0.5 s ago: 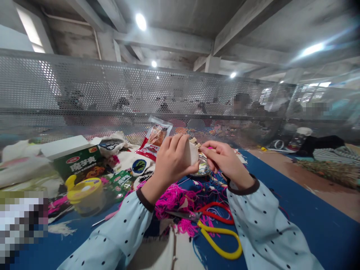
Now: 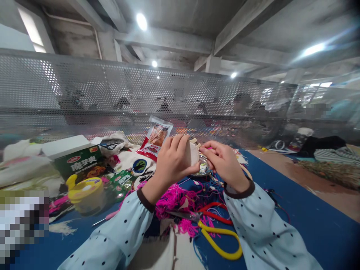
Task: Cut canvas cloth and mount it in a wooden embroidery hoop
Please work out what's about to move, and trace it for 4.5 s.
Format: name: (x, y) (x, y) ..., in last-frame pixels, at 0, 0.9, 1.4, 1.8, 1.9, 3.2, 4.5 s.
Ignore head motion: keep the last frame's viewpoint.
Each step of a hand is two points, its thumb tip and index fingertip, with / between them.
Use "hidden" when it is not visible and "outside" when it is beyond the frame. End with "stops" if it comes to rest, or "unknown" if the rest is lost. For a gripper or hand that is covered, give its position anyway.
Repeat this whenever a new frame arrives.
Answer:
small wooden embroidery hoop with blank canvas: (190, 154) (190, 154) (188, 154) (190, 156) (190, 156) (190, 159) (164, 236)
left hand: (200, 162)/(192, 137) (200, 160)/(191, 137) (198, 160)/(192, 139) (199, 162)/(193, 140) (198, 161)/(192, 140) (198, 163)/(187, 149) (156, 225)/(157, 220)
right hand: (202, 148)/(201, 153) (201, 147)/(201, 152) (199, 149)/(200, 153) (201, 148)/(201, 153) (200, 148)/(200, 153) (197, 151)/(197, 153) (174, 226)/(176, 229)

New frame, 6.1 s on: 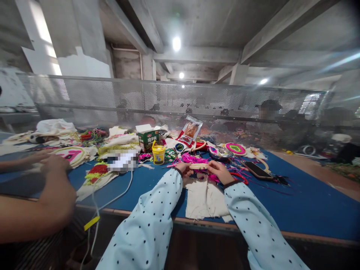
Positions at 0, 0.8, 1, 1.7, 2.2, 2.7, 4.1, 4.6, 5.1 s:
small wooden embroidery hoop with blank canvas: (199, 167) (200, 161) (201, 160) (199, 163) (201, 160) (200, 159) (198, 162) (200, 160) (199, 159)
left hand: (192, 162)/(193, 170) (195, 156)/(193, 158) (196, 157)/(194, 157) (193, 162)/(193, 163) (198, 158)/(195, 158) unknown

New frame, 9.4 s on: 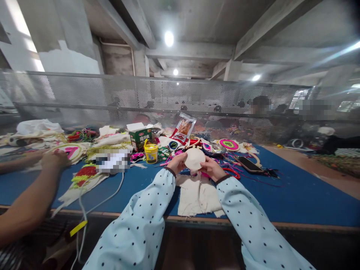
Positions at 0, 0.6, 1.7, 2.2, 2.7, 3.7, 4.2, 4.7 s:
left hand: (189, 154)/(192, 154) (194, 160)/(192, 157) (193, 160)/(191, 152) (196, 167)/(196, 155) unknown
right hand: (200, 164)/(197, 156) (203, 162)/(201, 155) (205, 159)/(202, 160) (204, 156)/(202, 158) (205, 156)/(204, 158) (206, 155)/(205, 157) (203, 157)/(201, 158) (202, 158)/(200, 158)

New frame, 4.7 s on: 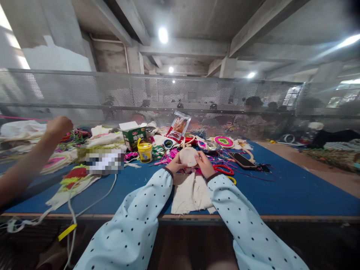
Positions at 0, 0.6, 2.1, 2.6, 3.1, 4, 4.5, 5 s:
right hand: (195, 155)/(194, 155) (197, 155)/(195, 155) (194, 166)/(195, 155) (194, 164)/(195, 155) (194, 167)/(194, 156) (190, 165)/(192, 157) (189, 164)/(192, 169) (190, 164)/(192, 169)

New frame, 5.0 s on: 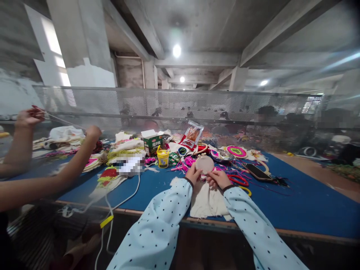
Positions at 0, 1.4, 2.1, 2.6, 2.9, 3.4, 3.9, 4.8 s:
right hand: (206, 172)/(208, 177) (207, 170)/(209, 174) (205, 176)/(207, 168) (205, 176)/(208, 167) (206, 174)/(207, 167) (207, 172)/(205, 170) stops

